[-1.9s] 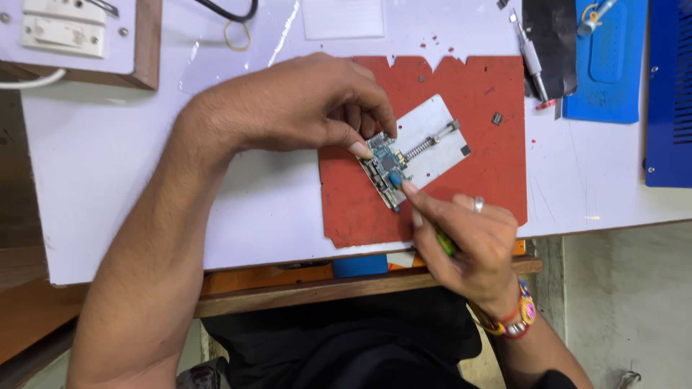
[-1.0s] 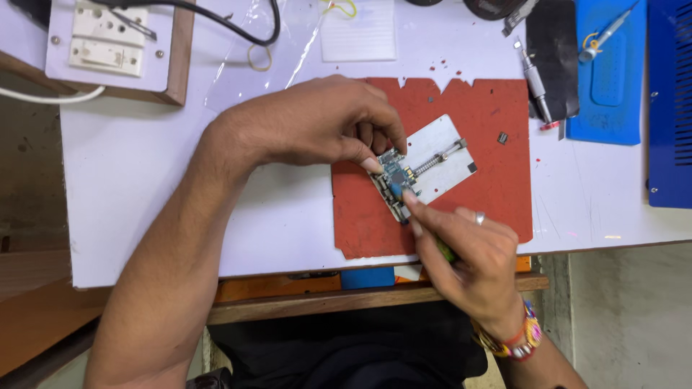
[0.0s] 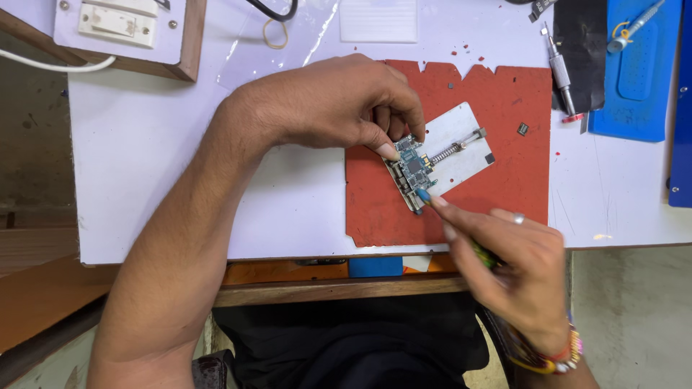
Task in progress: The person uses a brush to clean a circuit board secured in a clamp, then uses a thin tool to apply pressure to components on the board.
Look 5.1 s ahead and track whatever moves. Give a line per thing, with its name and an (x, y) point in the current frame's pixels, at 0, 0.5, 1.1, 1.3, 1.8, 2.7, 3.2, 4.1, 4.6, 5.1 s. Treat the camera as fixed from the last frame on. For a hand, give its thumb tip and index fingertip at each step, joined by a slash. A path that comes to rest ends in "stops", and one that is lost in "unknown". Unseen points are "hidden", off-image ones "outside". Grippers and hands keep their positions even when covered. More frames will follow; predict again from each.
blue and green toothbrush: (456, 229) (506, 221) (504, 234) (490, 236) (467, 228) (448, 217) (444, 226) (439, 229) (445, 213) (449, 209)
metal spring clamp with circuit board: (436, 157) (446, 146) (431, 144) (417, 151) (406, 152) (400, 153) stops
left hand: (394, 156)/(413, 137) (397, 155)/(411, 137) (423, 214)/(393, 176) (425, 219)/(401, 187) (426, 219)/(392, 168) (420, 226)/(414, 166) stops
right hand: (454, 228)/(442, 196) (500, 211)/(513, 177) (493, 235)/(506, 196) (479, 233)/(490, 201) (459, 224)/(464, 191) (440, 215)/(444, 183) (441, 209)/(442, 183) (437, 213)/(439, 189) (440, 213)/(440, 183) (437, 207)/(439, 181)

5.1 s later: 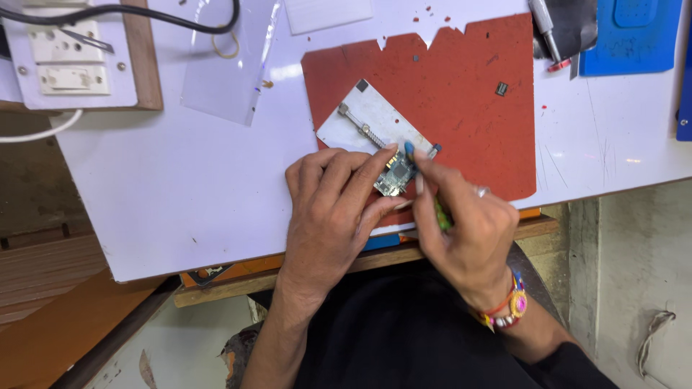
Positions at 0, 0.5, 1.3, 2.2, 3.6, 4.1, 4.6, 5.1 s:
blue and green toothbrush: (428, 189) (431, 211) (438, 198) (434, 213) (428, 196) (426, 204) (425, 216) (429, 204)
right hand: (418, 187)/(416, 163) (424, 193)/(421, 168) (432, 198)/(429, 174) (427, 205)/(425, 178) (425, 197)/(424, 171) (419, 200)/(419, 171) (415, 212)/(420, 172) (419, 208)/(424, 164)

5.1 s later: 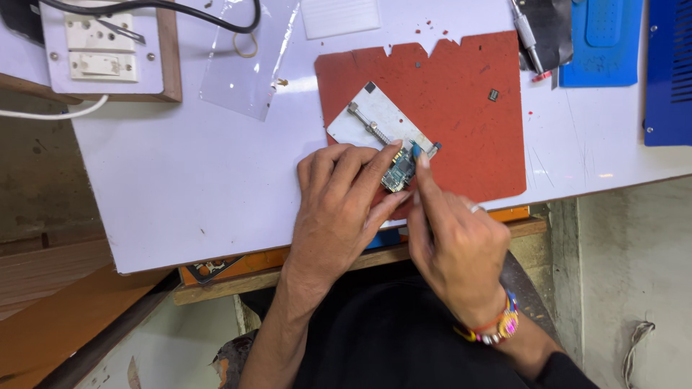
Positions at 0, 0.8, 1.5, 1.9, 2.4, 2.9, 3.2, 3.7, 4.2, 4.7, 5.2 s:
blue and green toothbrush: (427, 192) (427, 188) (426, 182) (422, 187) (415, 208) (423, 194) (423, 198) (424, 196) (428, 208) (421, 191) (421, 201)
right hand: (417, 198)/(423, 155) (414, 204)/(430, 163) (412, 193)/(424, 154) (406, 197)/(419, 151) (411, 210)/(417, 165) (414, 204)/(420, 167) (414, 205)/(422, 166) (411, 202)/(420, 159) (418, 207)/(414, 163) stops

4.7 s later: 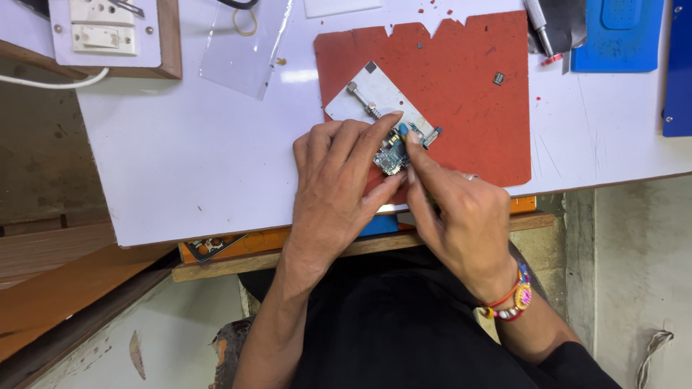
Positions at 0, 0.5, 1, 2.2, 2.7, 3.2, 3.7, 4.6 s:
blue and green toothbrush: (422, 173) (422, 182) (422, 180) (425, 193) (433, 175) (423, 195) (432, 174) (436, 166)

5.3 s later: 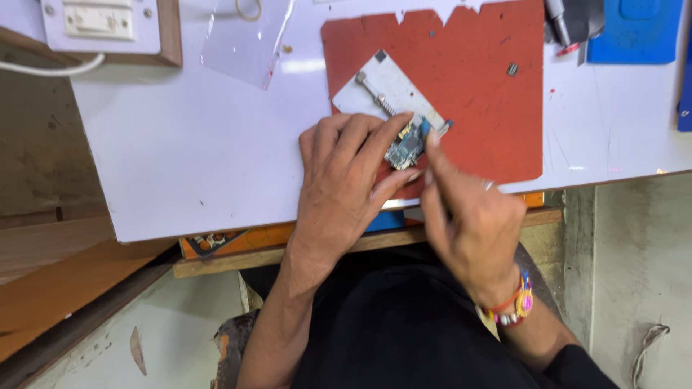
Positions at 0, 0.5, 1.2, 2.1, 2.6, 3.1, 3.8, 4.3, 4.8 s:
blue and green toothbrush: (440, 173) (436, 179) (441, 161) (441, 169) (431, 196) (449, 179) (503, 126) (488, 104) (481, 91)
left hand: (413, 180)/(405, 117) (414, 180)/(404, 114) (415, 180)/(405, 117) (415, 180)/(404, 116) (415, 176)/(408, 113) (422, 176)/(414, 114) (424, 166)/(409, 107) (416, 167)/(407, 109) (417, 167)/(404, 110)
right hand: (434, 177)/(430, 137) (428, 181)/(425, 141) (426, 178)/(427, 142) (430, 177)/(427, 135) (429, 187)/(426, 146) (439, 185)/(443, 140) (498, 130)/(506, 83) (489, 103)/(499, 68) (483, 100)/(494, 69)

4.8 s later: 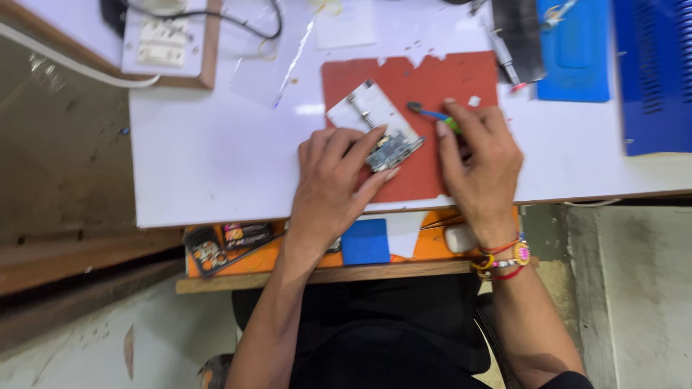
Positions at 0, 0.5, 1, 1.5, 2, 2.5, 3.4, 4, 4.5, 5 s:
blue and green toothbrush: (441, 118) (432, 113) (443, 118) (449, 117) (448, 112) (481, 112) (417, 143) (412, 163) (418, 160) (413, 159)
metal spring clamp with circuit board: (373, 126) (362, 126) (371, 131) (381, 129) (379, 124) (377, 116) (375, 111) (376, 110) stops
left hand: (395, 177)/(382, 131) (383, 176)/(368, 131) (386, 181)/(374, 139) (392, 181)/(381, 137) (393, 176)/(382, 132) (382, 169)/(376, 120) (394, 169)/(380, 114) (394, 169)/(380, 111) (397, 167)/(385, 113) (399, 167)/(388, 114)
right hand: (444, 125)/(449, 102) (440, 127)/(439, 106) (443, 127)/(450, 107) (453, 130)/(459, 103) (453, 123)/(456, 99) (489, 119)/(488, 89) (439, 161)/(409, 138) (425, 178)/(403, 148) (433, 176)/(407, 142) (434, 175)/(407, 144)

